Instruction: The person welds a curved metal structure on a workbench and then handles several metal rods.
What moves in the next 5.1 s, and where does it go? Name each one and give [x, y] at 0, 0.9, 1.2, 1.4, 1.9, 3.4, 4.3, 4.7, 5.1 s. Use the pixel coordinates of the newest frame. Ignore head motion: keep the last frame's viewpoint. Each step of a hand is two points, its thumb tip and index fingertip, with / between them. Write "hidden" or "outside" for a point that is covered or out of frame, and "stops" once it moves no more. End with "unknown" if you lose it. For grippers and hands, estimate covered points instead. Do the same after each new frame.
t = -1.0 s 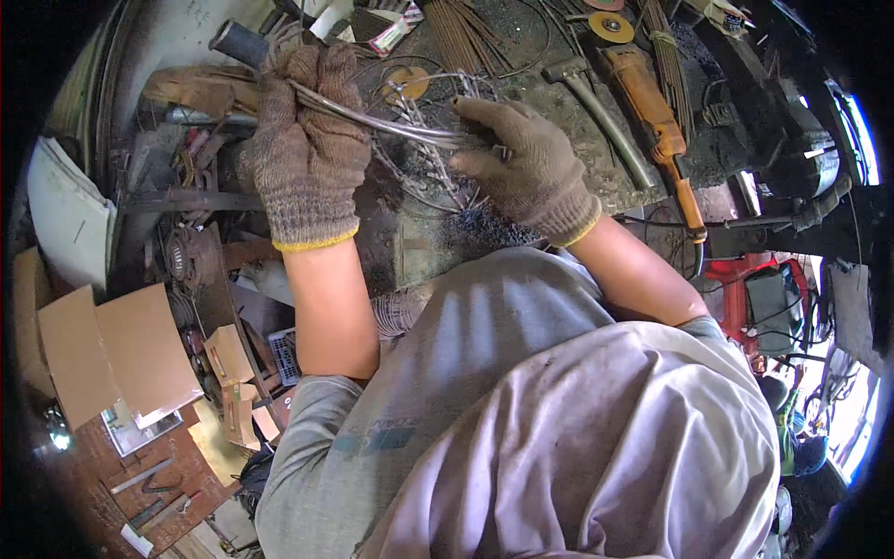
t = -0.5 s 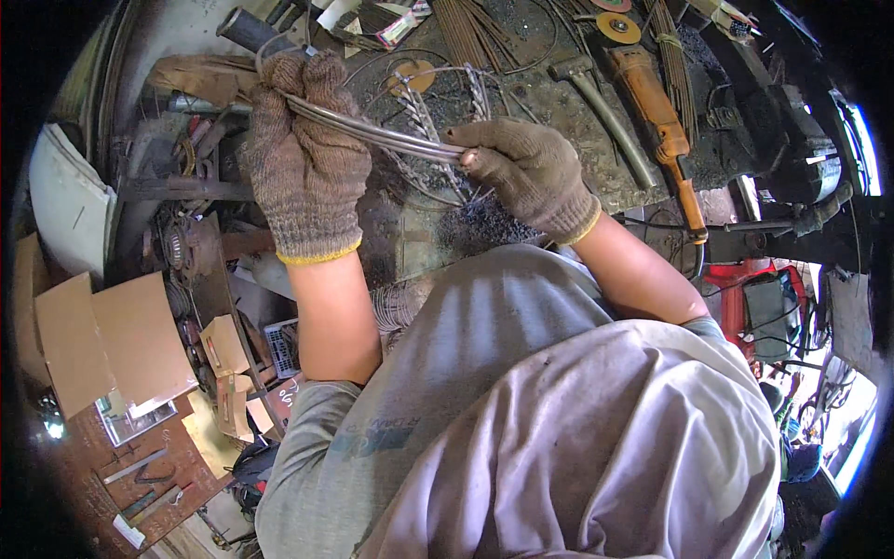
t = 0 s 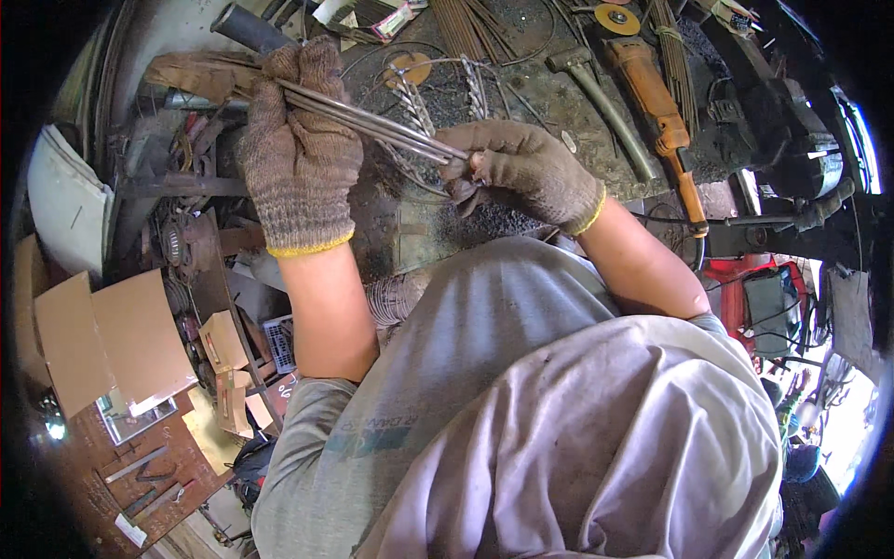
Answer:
bunch of curved metal rods: [352, 116] [353, 124] [340, 133] [323, 128] [392, 105] [441, 100] [415, 95] [404, 120] [394, 110]
left hand: [259, 91]/[274, 64] [280, 82]/[293, 63] [287, 99]/[292, 78] [282, 123]/[295, 81] [399, 228]/[420, 187] [433, 195]/[444, 166] [419, 108]/[441, 81] [333, 73]/[366, 49] [308, 82]/[342, 56]
right hand: [470, 160]/[434, 143] [457, 195]/[442, 174] [457, 208]/[447, 180] [453, 220]/[443, 182] [469, 64]/[417, 71] [448, 50]/[433, 68] outside/[383, 11] [453, 64]/[436, 80] [494, 143]/[469, 162]

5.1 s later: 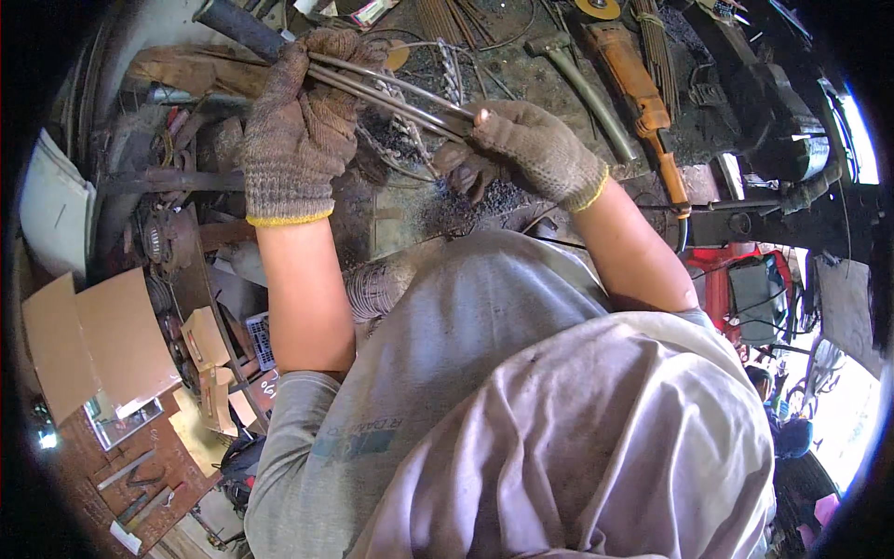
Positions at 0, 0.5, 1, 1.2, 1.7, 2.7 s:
bunch of curved metal rods: [369, 87] [363, 88] [367, 89] [365, 88] [348, 81] [359, 54]
left hand: [285, 61]/[320, 35] [285, 69]/[309, 47] [285, 61]/[309, 42] [283, 63]/[304, 52] [279, 61]/[309, 40] [402, 139]/[413, 119]
right hand: [470, 118]/[445, 140] [462, 126]/[444, 144] [487, 94]/[434, 123] [493, 84]/[432, 116] [448, 121]/[436, 133] [454, 193]/[433, 149]

